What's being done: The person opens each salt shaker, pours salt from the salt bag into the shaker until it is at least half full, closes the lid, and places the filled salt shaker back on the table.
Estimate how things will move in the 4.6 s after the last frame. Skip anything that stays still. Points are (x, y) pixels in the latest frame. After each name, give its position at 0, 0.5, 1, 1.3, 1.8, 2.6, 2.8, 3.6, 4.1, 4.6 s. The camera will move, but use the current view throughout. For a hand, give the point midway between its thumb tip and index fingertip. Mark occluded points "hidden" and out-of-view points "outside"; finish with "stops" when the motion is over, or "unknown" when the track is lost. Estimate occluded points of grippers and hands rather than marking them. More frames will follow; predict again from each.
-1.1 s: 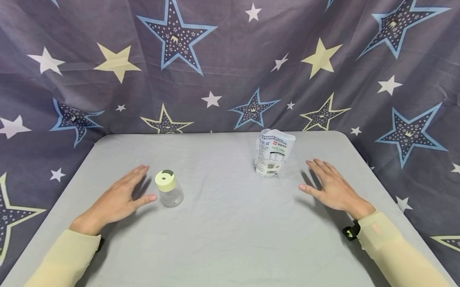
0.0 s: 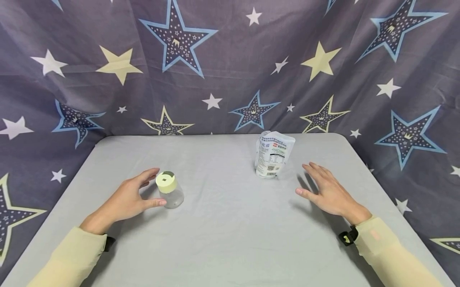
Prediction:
clear glass salt shaker: (171, 195) (171, 195) (171, 195) (171, 195) (172, 195) (179, 196) (181, 196) (186, 196) (190, 196) (194, 197)
pale green shaker lid: (166, 182) (166, 182) (166, 182) (166, 181) (167, 182) (174, 182) (176, 182) (182, 183) (186, 184) (191, 184)
left hand: (158, 184) (163, 184) (166, 186) (167, 187) (168, 189) (176, 190) (177, 190) (183, 190) (187, 191) (191, 191)
right hand: (294, 176) (292, 178) (290, 179) (289, 180) (287, 180) (285, 183) (284, 183) (282, 185) (280, 187) (278, 190)

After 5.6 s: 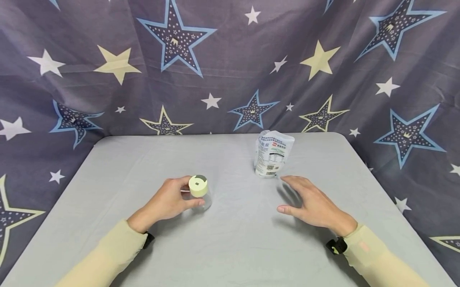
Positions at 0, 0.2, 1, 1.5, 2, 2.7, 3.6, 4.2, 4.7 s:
clear glass salt shaker: (201, 199) (203, 198) (209, 200) (215, 202) (219, 204) (224, 206) (226, 208) stops
pale green shaker lid: (198, 186) (200, 186) (208, 187) (214, 190) (218, 191) (223, 193) (227, 195) stops
left hand: (198, 193) (200, 193) (207, 195) (213, 199) (217, 200) (221, 202) (225, 204) stops
right hand: (273, 192) (272, 192) (270, 193) (267, 193) (263, 193) (256, 193) (244, 195) (237, 196) (230, 196)

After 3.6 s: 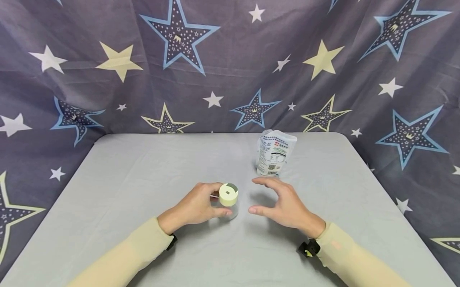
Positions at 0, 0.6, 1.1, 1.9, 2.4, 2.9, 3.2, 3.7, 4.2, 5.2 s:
pale green shaker lid: (229, 195) (231, 195) (231, 196) (233, 197) (234, 197) (237, 197) (240, 197) (244, 198) stops
left hand: (226, 203) (228, 205) (229, 206) (230, 208) (231, 209) (230, 211) stops
right hand: (245, 194) (239, 195) (232, 195) (224, 198) (224, 199) (227, 199) (229, 199) (234, 199) stops

